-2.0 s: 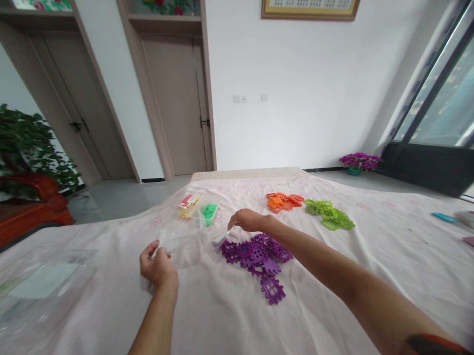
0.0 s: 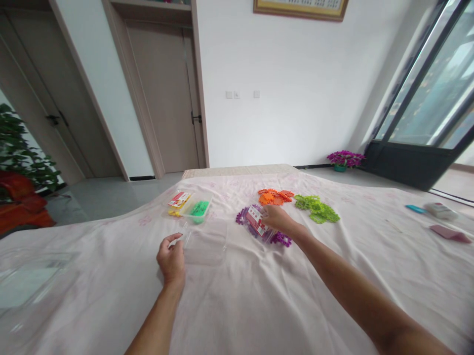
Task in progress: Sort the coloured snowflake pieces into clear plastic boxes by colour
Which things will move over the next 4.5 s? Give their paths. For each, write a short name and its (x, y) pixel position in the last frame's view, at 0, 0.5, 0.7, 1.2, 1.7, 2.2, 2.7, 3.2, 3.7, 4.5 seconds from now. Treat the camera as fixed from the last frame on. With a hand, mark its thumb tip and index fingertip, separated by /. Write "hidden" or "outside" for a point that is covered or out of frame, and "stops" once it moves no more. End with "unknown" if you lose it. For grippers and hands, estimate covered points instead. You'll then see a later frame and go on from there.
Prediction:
clear plastic box: (205, 243) (217, 239) (222, 238) (222, 238) (222, 238) (222, 238) (222, 238) (222, 238) (222, 238) (230, 240)
clear lid with red and white label: (258, 223) (264, 204) (287, 201) (289, 206) stops
solid purple square piece: hidden hidden hidden hidden (276, 217) (281, 209) (282, 209) (281, 210) (280, 210) (222, 240)
left hand: (181, 242)/(179, 235) (198, 235)/(194, 228) (199, 242)/(194, 232) (194, 249)/(197, 240) (196, 245)/(195, 230) (195, 245)/(197, 226) (196, 246)/(202, 229) (195, 246)/(203, 231) (201, 245)/(203, 236) (218, 254)/(220, 249)
right hand: (265, 223)/(263, 222) (272, 207)/(269, 202) (293, 203)/(291, 203) (289, 210)/(288, 206) (274, 218)/(272, 213) (282, 213)/(281, 209) (283, 213)/(282, 209) (281, 214)/(280, 209) (280, 215)/(280, 208) (239, 234)/(234, 221)

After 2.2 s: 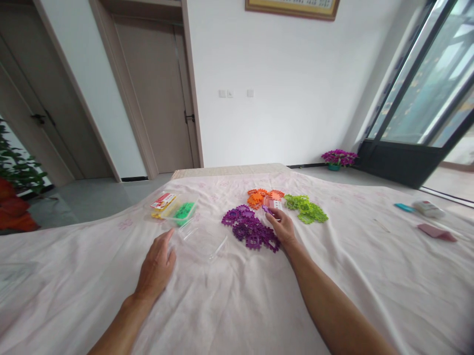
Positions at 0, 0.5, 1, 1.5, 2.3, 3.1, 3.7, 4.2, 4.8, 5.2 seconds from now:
solid purple square piece: (267, 210) (268, 210) (266, 211) (265, 211) (198, 243) stops
hollow purple square piece: hidden hidden hidden hidden hidden (269, 239) (240, 220) (223, 235) (217, 240) (217, 240)
left hand: (173, 249)/(175, 229) (174, 251)/(181, 232) (173, 251)/(182, 234) (180, 249)/(183, 240) (195, 259)/(199, 253) (195, 257)/(194, 243) (196, 255)/(195, 244) (195, 256)/(196, 244) (194, 254)/(195, 244) (193, 252)/(193, 242)
right hand: (268, 214)/(268, 209) (268, 214)/(269, 209) (266, 215)/(267, 210) (266, 215)/(267, 209) (219, 237)/(215, 224) (273, 245)/(269, 232) (242, 216)/(240, 222) (234, 222)/(231, 221) (240, 217)/(238, 219) (264, 238)/(256, 224)

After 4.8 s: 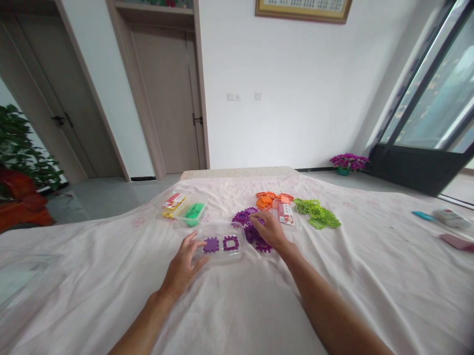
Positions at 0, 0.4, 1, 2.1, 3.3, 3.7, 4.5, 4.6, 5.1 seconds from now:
purple snowflake piece: hidden (270, 235) (264, 223) (221, 253) stops
left hand: (206, 255)/(206, 244) (205, 253)/(205, 243) (205, 254)/(206, 243) (206, 255)/(208, 243) (209, 259)/(214, 248) (217, 251)/(217, 255) (213, 250)/(215, 239) (206, 247)/(207, 233) (209, 251)/(208, 237)
right hand: (251, 219)/(249, 222) (274, 242)/(266, 228) (267, 222)/(263, 221) (227, 243)/(219, 244) (237, 231)/(230, 231) (229, 240)/(230, 246) (230, 231)/(229, 239) (246, 219)/(243, 225) (269, 240)/(269, 236)

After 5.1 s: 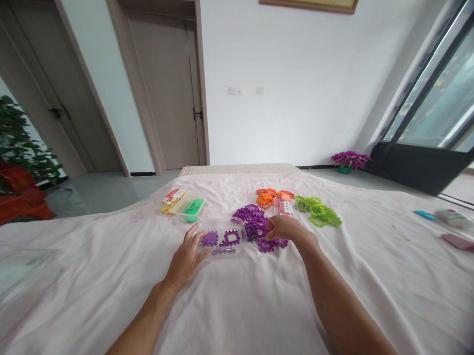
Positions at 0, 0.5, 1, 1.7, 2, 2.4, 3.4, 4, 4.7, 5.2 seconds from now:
round purple snowflake piece: (263, 233) (252, 220) (232, 234) stops
purple ring snowflake piece: hidden hidden hidden (254, 231) (248, 220) (223, 235) (218, 241) (218, 241) hidden hidden
purple square snowflake piece: hidden hidden hidden hidden hidden hidden (258, 227) (247, 216) (216, 240) (211, 240)
left hand: (208, 248)/(208, 233) (210, 249)/(209, 233) (211, 250)/(211, 234) (211, 250)/(211, 234) (213, 251)/(212, 234) (217, 255)/(216, 233) (221, 252)/(219, 249) (218, 253)/(218, 243) (218, 254)/(218, 236) (219, 257)/(220, 246)
right hand: (269, 238)/(270, 233) (259, 216)/(259, 218) (245, 220)/(242, 218) (257, 237)/(255, 232) (249, 216)/(247, 214) (233, 230)/(227, 226) (260, 229)/(261, 224) (250, 214)/(244, 212) (230, 237)/(222, 242) (223, 238)/(226, 245)

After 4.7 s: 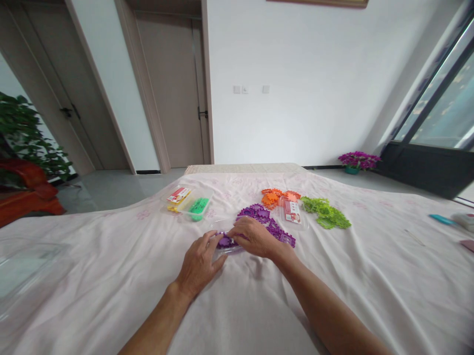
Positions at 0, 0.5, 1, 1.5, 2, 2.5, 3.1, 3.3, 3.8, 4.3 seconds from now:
clear plastic box: (232, 238) (229, 239) (228, 235) (224, 232) (224, 232) (224, 232) (227, 235) stops
purple square snowflake piece: (225, 241) (221, 240) (215, 238) stops
dark purple snowflake piece: hidden hidden hidden (258, 231) (256, 230) (252, 223) (255, 215) (244, 218) (235, 239) (234, 240)
left hand: (224, 253)/(224, 236) (225, 256)/(226, 246) (217, 251)/(219, 246) (209, 245)/(212, 244) (209, 246)/(212, 244) (209, 246)/(212, 245) (214, 249)/(217, 248) (217, 251)/(220, 249) stops
right hand: (236, 237)/(228, 241) (229, 238)/(232, 245) (255, 211)/(251, 216) (263, 237)/(255, 226) (262, 232)/(254, 228) (252, 227)/(254, 229) (262, 205)/(258, 209) (251, 210)/(248, 214) (235, 230)/(237, 234) (232, 237)/(242, 248)

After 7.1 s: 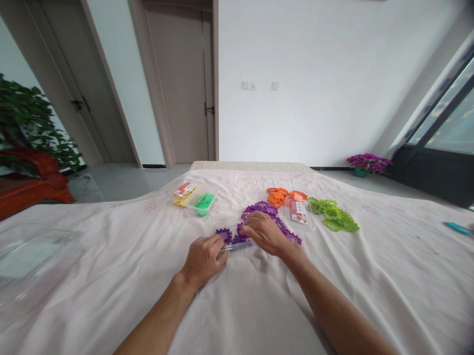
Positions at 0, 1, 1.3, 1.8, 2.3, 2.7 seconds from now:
purple snowflake piece: hidden hidden (251, 217) (229, 228) (224, 243) (224, 243)
left hand: (225, 249)/(223, 250) (217, 243)/(215, 251) (208, 235)/(213, 232) (212, 236)/(217, 229) (219, 242)/(224, 240) (218, 242)/(222, 249)
right hand: (242, 230)/(246, 239) (259, 222)/(252, 213) (258, 220)/(254, 216) (232, 234)/(224, 231) (241, 223)/(235, 224) (275, 223)/(274, 225)

